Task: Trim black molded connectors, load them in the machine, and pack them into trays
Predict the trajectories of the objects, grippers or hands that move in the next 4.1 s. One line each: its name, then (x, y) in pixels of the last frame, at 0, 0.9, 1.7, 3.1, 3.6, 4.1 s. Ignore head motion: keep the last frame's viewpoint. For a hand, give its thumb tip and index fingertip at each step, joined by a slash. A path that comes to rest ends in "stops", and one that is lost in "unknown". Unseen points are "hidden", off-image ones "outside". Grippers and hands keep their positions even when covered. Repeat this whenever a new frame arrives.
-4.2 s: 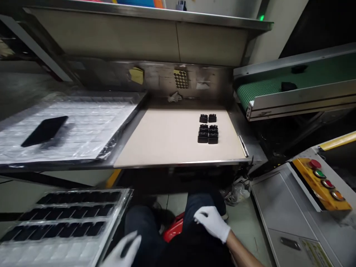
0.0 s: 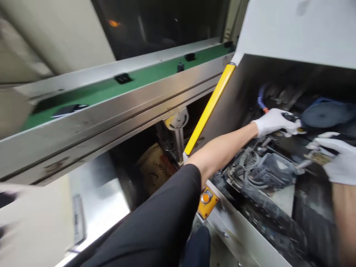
black molded connector: (289, 117) (286, 118) (300, 78) hidden hidden hidden
black molded connector: (329, 145) (337, 139) (335, 136) hidden hidden hidden
left hand: (298, 129)/(298, 125) (293, 132)/(294, 126) (312, 75)/(308, 76) unknown
right hand: (316, 136)/(320, 143) (310, 139)/(316, 138) (315, 134)/(320, 134) unknown

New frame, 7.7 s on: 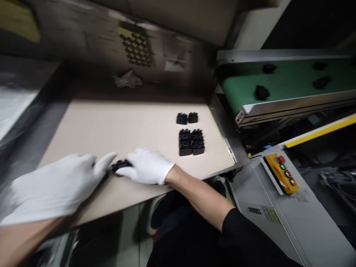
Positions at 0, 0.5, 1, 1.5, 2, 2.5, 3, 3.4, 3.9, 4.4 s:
black molded connector: (113, 175) (99, 168) (105, 172) (93, 174) stops
black molded connector: (185, 150) (185, 150) (185, 150) (186, 149) (174, 164) (293, 167) outside outside outside outside
black molded connector: (198, 148) (198, 148) (198, 148) (198, 148) (201, 161) outside outside outside outside outside
right hand: (109, 172)/(125, 166) (248, 84)/(249, 86) (246, 93)/(257, 94) (224, 124)/(224, 121) (196, 166)/(198, 154) outside outside outside outside outside

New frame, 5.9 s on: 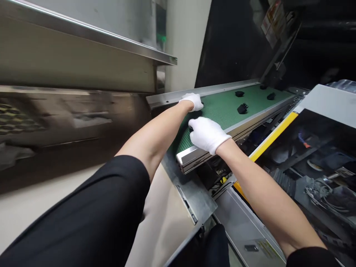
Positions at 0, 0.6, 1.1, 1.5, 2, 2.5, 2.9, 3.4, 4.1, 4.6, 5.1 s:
black molded connector: hidden (177, 260) outside outside outside outside outside outside outside outside outside
black molded connector: (192, 128) (210, 228) outside outside outside outside outside outside outside outside (134, 223)
left hand: (201, 109)/(198, 102) (190, 262)/(163, 233) outside/(158, 265) outside/(153, 254) outside/(157, 233) outside outside outside outside outside (39, 242)/(26, 231)
right hand: (197, 131)/(192, 129) (214, 234)/(210, 209) outside/(193, 247) outside/(183, 241) outside/(173, 241) outside/(182, 255) outside (180, 263)/(168, 252) outside outside (124, 231)/(134, 214)

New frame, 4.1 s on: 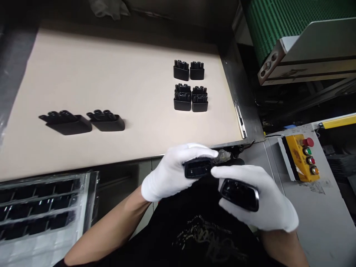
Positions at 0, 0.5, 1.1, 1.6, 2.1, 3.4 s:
black molded connector: (199, 168) (196, 171) (135, 3) (177, 55) (183, 60) (181, 56)
black molded connector: (240, 194) (210, 196) (227, 83) (200, 57) (195, 58) (197, 58)
bunch of black connectors: (191, 98) (191, 98) (191, 98) (191, 98) (191, 98) (194, 108)
left hand: (209, 169)/(220, 157) (207, 166)/(219, 160) (165, 48)/(153, 40) (173, 62)/(180, 63) (186, 81)/(186, 68) (195, 121)/(190, 106)
right hand: (221, 199)/(210, 175) (202, 201)/(187, 194) (211, 92)/(218, 88) (210, 68)/(204, 66) (199, 80)/(194, 65) (193, 96)/(194, 99)

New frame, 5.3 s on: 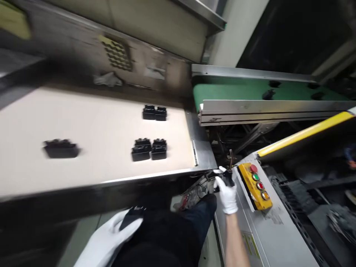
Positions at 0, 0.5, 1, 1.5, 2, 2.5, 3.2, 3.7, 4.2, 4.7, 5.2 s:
black molded connector: (132, 218) outside outside outside outside stops
black molded connector: (61, 149) (61, 149) (61, 149) (61, 149) (61, 149) (48, 148) outside outside outside outside hidden
air blow gun with thin nozzle: (227, 177) (166, 221) (128, 263) (130, 241) (140, 244) (146, 255) (138, 247) (107, 262) (98, 257) (121, 251) (131, 259)
left hand: (141, 215)/(141, 212) outside/(94, 263) outside outside outside (65, 154)/(62, 135) outside outside outside outside (48, 221)/(57, 213)
right hand: (217, 177)/(213, 175) (160, 230)/(175, 228) outside (116, 257)/(133, 253) (123, 262)/(140, 260) (134, 266)/outside (131, 258)/(147, 256) outside outside outside/(123, 261) (129, 263)/(135, 266)

